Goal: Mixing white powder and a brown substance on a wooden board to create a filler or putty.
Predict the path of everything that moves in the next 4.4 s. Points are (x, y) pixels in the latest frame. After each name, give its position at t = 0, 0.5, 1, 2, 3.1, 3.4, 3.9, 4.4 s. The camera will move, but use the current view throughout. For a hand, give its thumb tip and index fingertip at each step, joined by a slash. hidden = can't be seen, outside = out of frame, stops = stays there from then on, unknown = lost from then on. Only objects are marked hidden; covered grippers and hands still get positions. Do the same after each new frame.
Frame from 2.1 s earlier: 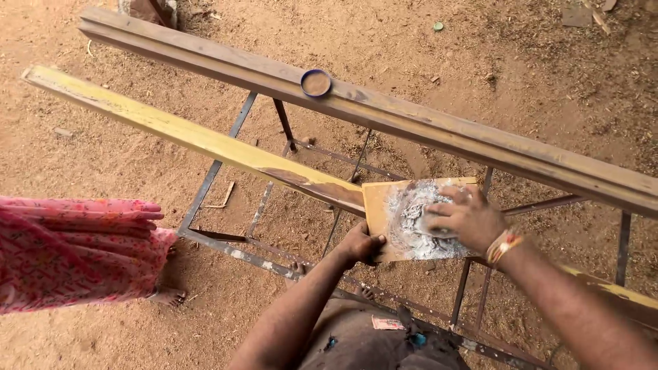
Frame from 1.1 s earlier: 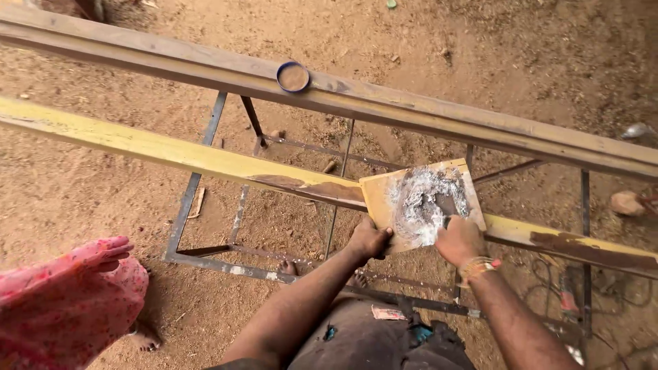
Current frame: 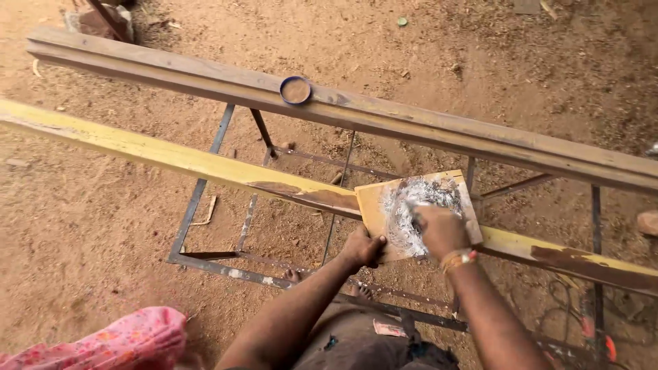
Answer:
metal putty scraper: (413, 214) (419, 224) (422, 239) (437, 246) (430, 243) (444, 209) (431, 222) (427, 242)
right hand: (431, 216)/(422, 217) (426, 236)/(416, 233) (423, 253)/(414, 241) (451, 259)/(433, 248) (440, 255)/(428, 245) (447, 203)/(454, 214) (423, 234)/(423, 234) (437, 267)/(422, 251)

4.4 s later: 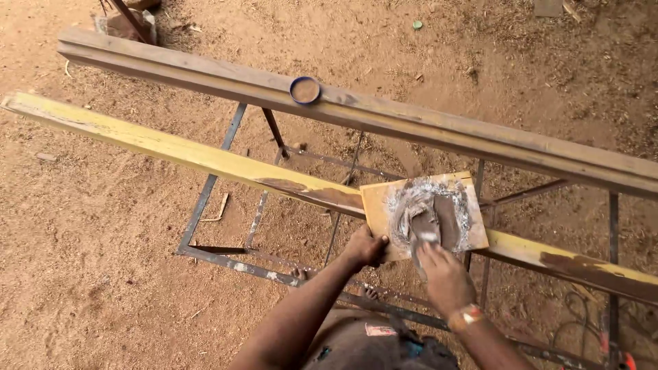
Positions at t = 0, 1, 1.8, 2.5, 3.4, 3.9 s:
metal putty scraper: (426, 241) (432, 218) (413, 232) (443, 244) (423, 209) (417, 211)
right hand: (435, 266)/(420, 249) (443, 236)/(430, 223) (430, 243)/(421, 243) (452, 251)/(435, 243) (435, 219)/(419, 215) (423, 218)/(415, 213)

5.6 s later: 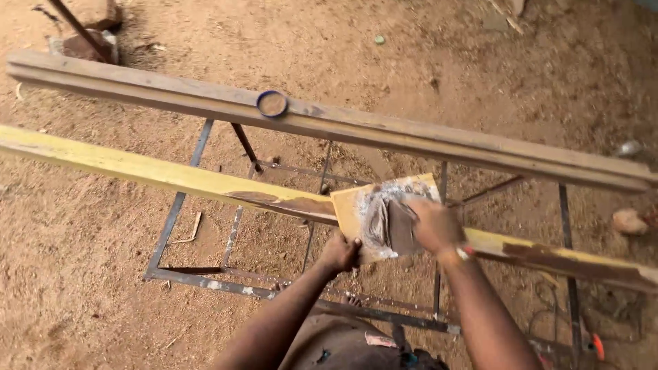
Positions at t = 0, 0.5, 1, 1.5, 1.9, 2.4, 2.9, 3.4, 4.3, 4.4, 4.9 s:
metal putty scraper: (409, 211) (403, 206) (397, 259) (408, 260) (412, 197) (402, 202) (418, 242) (388, 241) (409, 203) (412, 195) (402, 214)
right hand: (423, 218)/(410, 217) (418, 205)/(415, 214) (397, 253)/(392, 258) (409, 269)/(407, 257) (416, 201)/(410, 204) (417, 207)/(409, 203) (426, 239)/(406, 239) (401, 233)/(393, 238) (424, 204)/(411, 207) (418, 197)/(412, 200) (423, 221)/(407, 220)

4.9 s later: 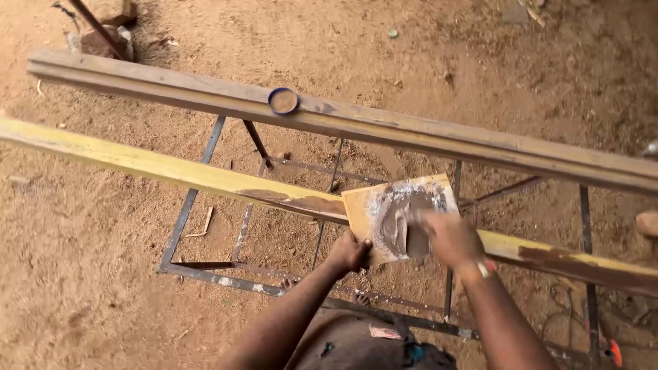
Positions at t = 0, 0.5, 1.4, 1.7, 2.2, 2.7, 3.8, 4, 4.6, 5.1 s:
metal putty scraper: (413, 218) (428, 212) (399, 220) (432, 227) (429, 237) (409, 267) (410, 256) (420, 200) (424, 213) (427, 213)
right hand: (436, 224)/(419, 224) (450, 223)/(423, 216) (408, 221)/(393, 226) (454, 226)/(427, 233) (440, 232)/(425, 238) (432, 259)/(407, 260) (421, 254)/(409, 255) (425, 199)/(415, 202) (441, 216)/(422, 216) (442, 214)/(430, 225)

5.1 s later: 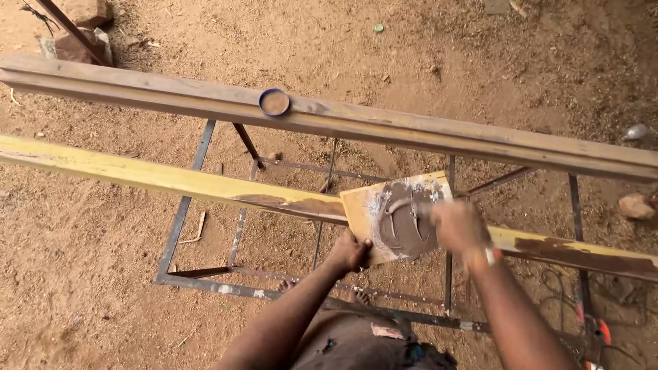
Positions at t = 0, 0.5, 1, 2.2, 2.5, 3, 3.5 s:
metal putty scraper: (426, 210) (408, 252) (429, 248) (430, 213) (421, 212) (418, 197) (414, 239)
right hand: (441, 210)/(429, 221) (423, 254)/(408, 257) (450, 251)/(436, 246) (428, 214)/(433, 222) (430, 219)/(430, 225) (422, 201)/(420, 199) (416, 256)/(407, 244)

